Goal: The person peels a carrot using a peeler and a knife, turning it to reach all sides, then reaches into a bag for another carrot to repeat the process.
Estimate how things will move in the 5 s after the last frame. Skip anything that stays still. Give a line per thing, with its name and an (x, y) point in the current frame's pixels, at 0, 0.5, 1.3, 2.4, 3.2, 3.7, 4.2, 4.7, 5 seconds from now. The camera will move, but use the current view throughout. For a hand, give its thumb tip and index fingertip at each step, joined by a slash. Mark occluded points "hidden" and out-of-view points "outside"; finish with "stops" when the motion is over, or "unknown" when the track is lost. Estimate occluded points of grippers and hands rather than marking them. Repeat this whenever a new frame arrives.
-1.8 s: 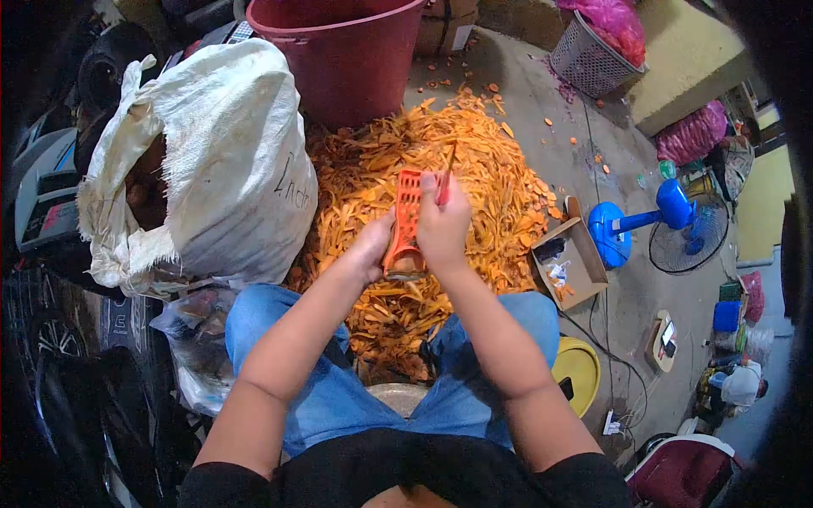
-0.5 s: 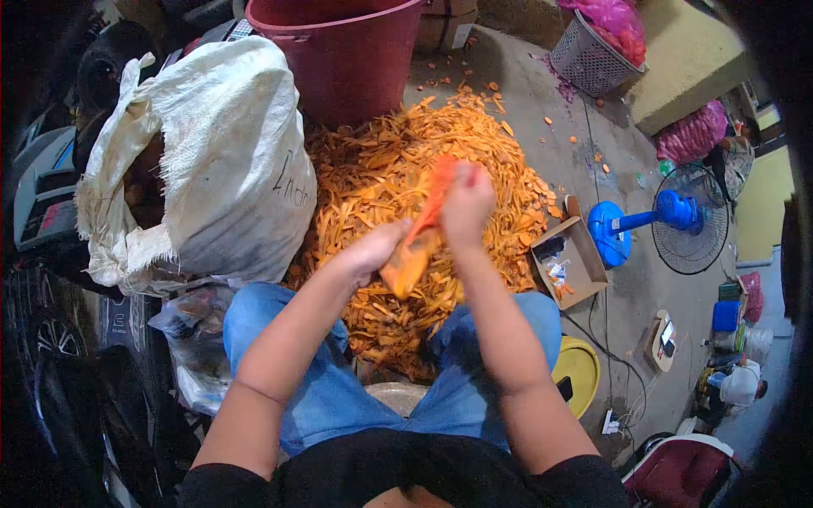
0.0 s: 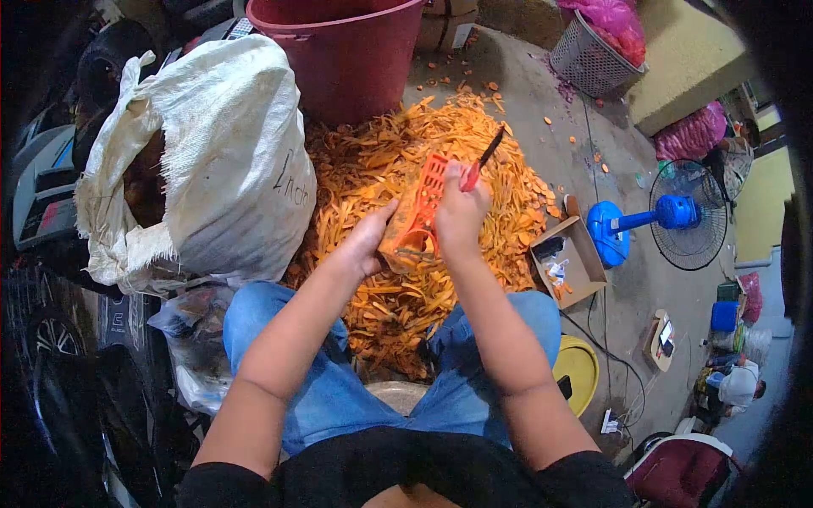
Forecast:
large carrot: (400, 231) (409, 240) (413, 254) (431, 263) (435, 262) (427, 260) (416, 257) (409, 235) (407, 238)
orange plastic peeler: (424, 206) (422, 214) (434, 204) (502, 180) (498, 178) (487, 177) (443, 195) (454, 194) (425, 205)
red-handled knife: (480, 163) (471, 168) (473, 175) (539, 171) (545, 163) (523, 165) (482, 172) (512, 155) (477, 160)
left hand: (398, 201)/(422, 208) (404, 208)/(426, 213) (409, 218)/(429, 232) (423, 232)/(441, 248) (435, 234)/(449, 248) (429, 234)/(439, 251) (416, 225)/(430, 241) (404, 210)/(426, 223) (401, 207)/(426, 220)
right hand: (455, 165)/(447, 179) (450, 168)/(442, 189) (463, 164)/(458, 176) (527, 159)/(514, 169) (530, 161)/(518, 175) (513, 156)/(504, 167) (473, 161)/(467, 174) (483, 161)/(472, 180) (452, 162)/(447, 181)

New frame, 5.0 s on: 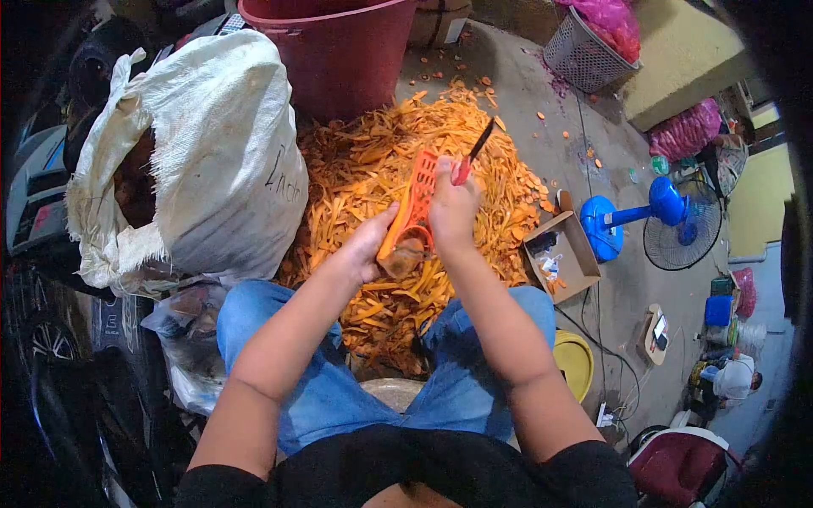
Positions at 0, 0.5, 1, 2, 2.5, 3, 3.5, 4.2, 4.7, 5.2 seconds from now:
large carrot: (401, 235) (404, 235) (405, 228) (434, 273) (404, 229) (402, 229) (420, 243) (383, 195) (393, 209) (389, 232)
orange plastic peeler: (419, 201) (424, 203) (428, 203) (501, 167) (440, 185) (417, 204) (501, 171) (425, 234) stops
red-handled knife: (473, 155) (479, 157) (483, 159) (542, 160) (500, 148) (469, 157) (554, 151) (417, 191) (419, 202) (424, 190)
left hand: (395, 203)/(420, 216) (401, 210)/(422, 224) (400, 211)/(420, 219) (424, 238)/(440, 262) (394, 202)/(421, 215) (398, 204)/(424, 208) (424, 234)/(431, 234) (400, 221)/(386, 190) (402, 239)/(401, 210) (410, 258)/(407, 227)
right hand: (447, 157)/(441, 177) (456, 159)/(447, 169) (458, 157)/(449, 175) (529, 149)/(520, 162) (469, 148)/(456, 163) (442, 161)/(437, 176) (533, 146)/(519, 157) (429, 210)/(432, 206) (422, 214)/(426, 213) (419, 201)/(423, 203)

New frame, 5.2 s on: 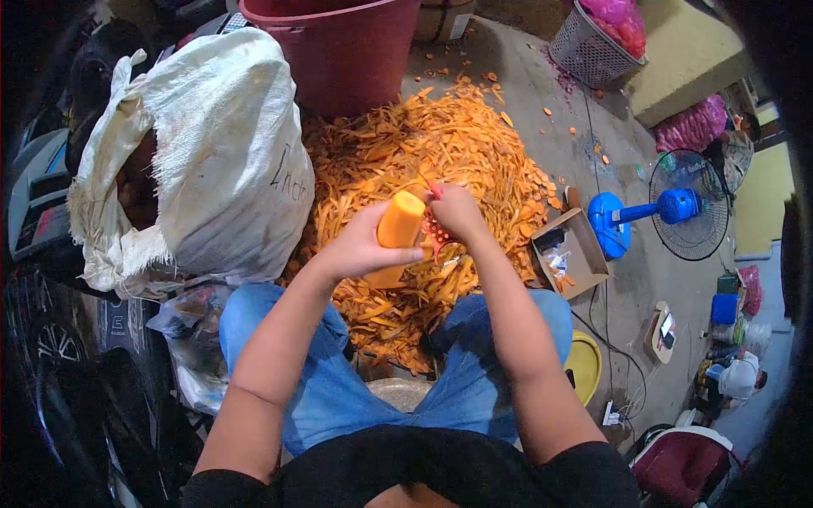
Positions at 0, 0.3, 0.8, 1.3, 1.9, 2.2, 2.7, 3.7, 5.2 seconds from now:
large carrot: (398, 232) (390, 220) (406, 188) (398, 188) (399, 193) (399, 200) (399, 200) (400, 213) hidden
orange plastic peeler: (434, 232) (425, 265) (433, 232) (439, 222) (430, 235) (429, 235) (425, 239) (417, 254) (483, 192)
red-handled knife: (432, 188) (442, 178) (461, 160) (436, 173) (420, 198) (424, 197) (428, 199) hidden (514, 132)
left hand: (420, 259)/(416, 227) (417, 236)/(410, 208) (396, 205)/(390, 172) (405, 223)/(405, 189) (406, 226)/(401, 198) (401, 230)/(396, 196) (393, 226)/(386, 189) (415, 245)/(410, 207) (175, 171)/(169, 161)
right hand: (428, 200)/(432, 202) (397, 218)/(402, 226) (439, 171)/(423, 177) (441, 189)/(442, 185) (436, 207)/(439, 203) (434, 207)/(436, 201) (427, 209)/(429, 203) (409, 222)/(417, 224) (493, 147)/(490, 165)

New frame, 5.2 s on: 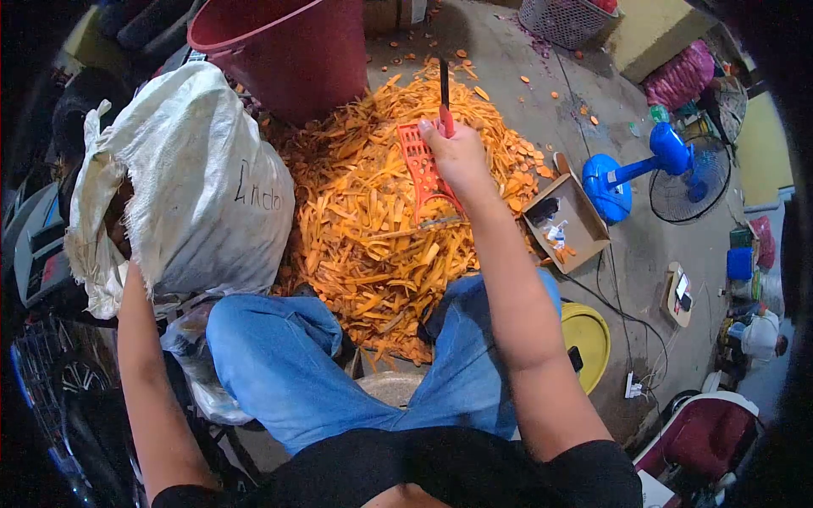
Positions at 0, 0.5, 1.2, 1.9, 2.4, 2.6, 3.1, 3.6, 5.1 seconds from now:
large carrot: hidden hidden hidden hidden hidden (101, 222) (336, 178) (353, 197) (371, 209)
orange plastic peeler: (423, 171) (420, 173) (420, 175) (413, 178) (412, 176) (412, 174) (419, 167) (429, 151) (424, 145)
red-handled knife: (445, 102) (436, 102) (435, 103) (426, 108) (424, 109) (426, 105) (449, 96) (478, 99) (486, 107)
left hand: (152, 204)/(147, 196) (162, 204)/(157, 196) (146, 243)/(140, 235) (144, 268)/(139, 259) (134, 254)/(129, 244) (90, 255)/(91, 242) (287, 234)/(339, 203) (332, 173)/(375, 184) (357, 190)/(386, 201)
right hand: (423, 122)/(426, 142) (417, 125)/(421, 142) (417, 125)/(420, 140) (409, 130)/(413, 145) (410, 130)/(414, 145) (409, 129)/(412, 142) (420, 121)/(423, 140) (443, 110)/(434, 132) (449, 114)/(443, 129)

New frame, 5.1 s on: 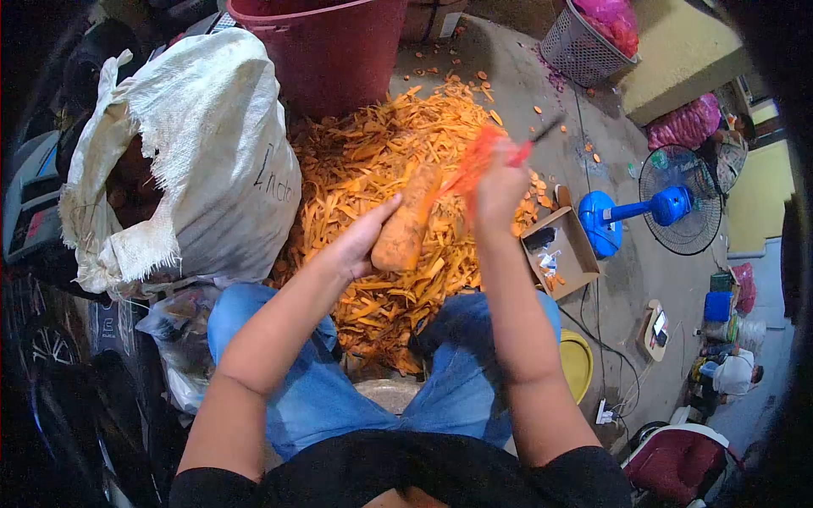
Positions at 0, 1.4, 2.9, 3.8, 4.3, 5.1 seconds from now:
large carrot: (408, 218) (377, 203) (385, 217) (387, 213) (393, 208) (385, 208)
orange plastic peeler: (470, 165) (454, 163) (422, 174) (405, 190) (408, 194) (447, 160)
red-handled knife: (533, 142) (518, 124) (489, 131) (463, 139) (451, 139) (508, 127)
left hand: (398, 197)/(422, 212) (363, 181)/(389, 192) (372, 186)/(399, 197) (388, 186)/(414, 188) (382, 183)/(410, 189) (368, 177)/(396, 191)
right hand: (499, 141)/(490, 154) (487, 123)/(475, 139) (453, 130)/(446, 139) (434, 141)/(427, 156) (432, 147)/(428, 163) (480, 128)/(470, 135)

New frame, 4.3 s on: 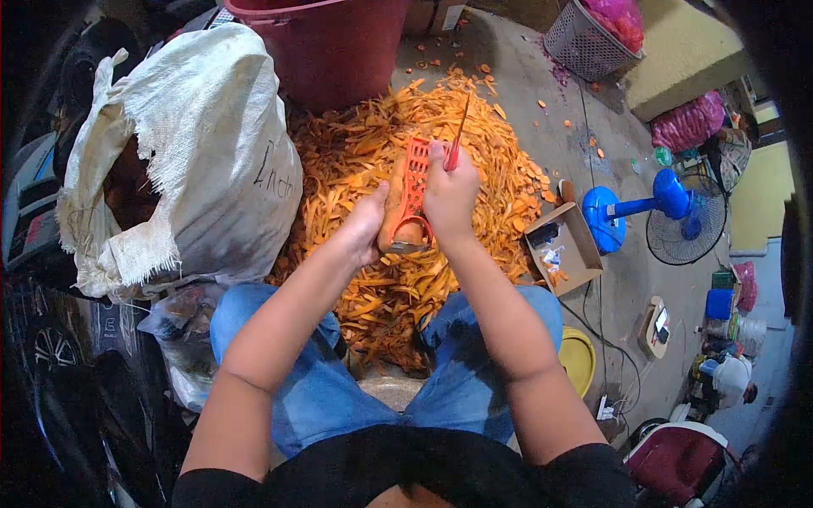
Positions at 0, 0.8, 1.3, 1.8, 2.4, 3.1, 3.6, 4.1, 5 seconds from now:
large carrot: (398, 207) (389, 208) (389, 202) (391, 209) (409, 235) (394, 220) (385, 200) (385, 197) (410, 242)
orange plastic peeler: (413, 193) (453, 159) (431, 173) (403, 197) (435, 175) (436, 167) (421, 179) (409, 190) (504, 155)
red-handled knife: (457, 137) (516, 125) (503, 137) (452, 150) (475, 147) (491, 123) (484, 131) (474, 145) (565, 139)
left hand: (386, 182)/(414, 187) (372, 176)/(400, 190) (373, 170)/(406, 180) (380, 182)/(406, 184) (397, 202)/(421, 215) (383, 188)/(406, 200) (381, 173)/(405, 179) (379, 172)/(409, 173) (404, 212)/(428, 228)
right hand: (438, 145)/(433, 161) (487, 126)/(476, 132) (466, 133)/(454, 146) (432, 149)/(428, 164) (462, 138)/(459, 148) (461, 126)/(455, 147) (450, 133)/(436, 146) (442, 142)/(430, 155) (536, 137)/(522, 148)

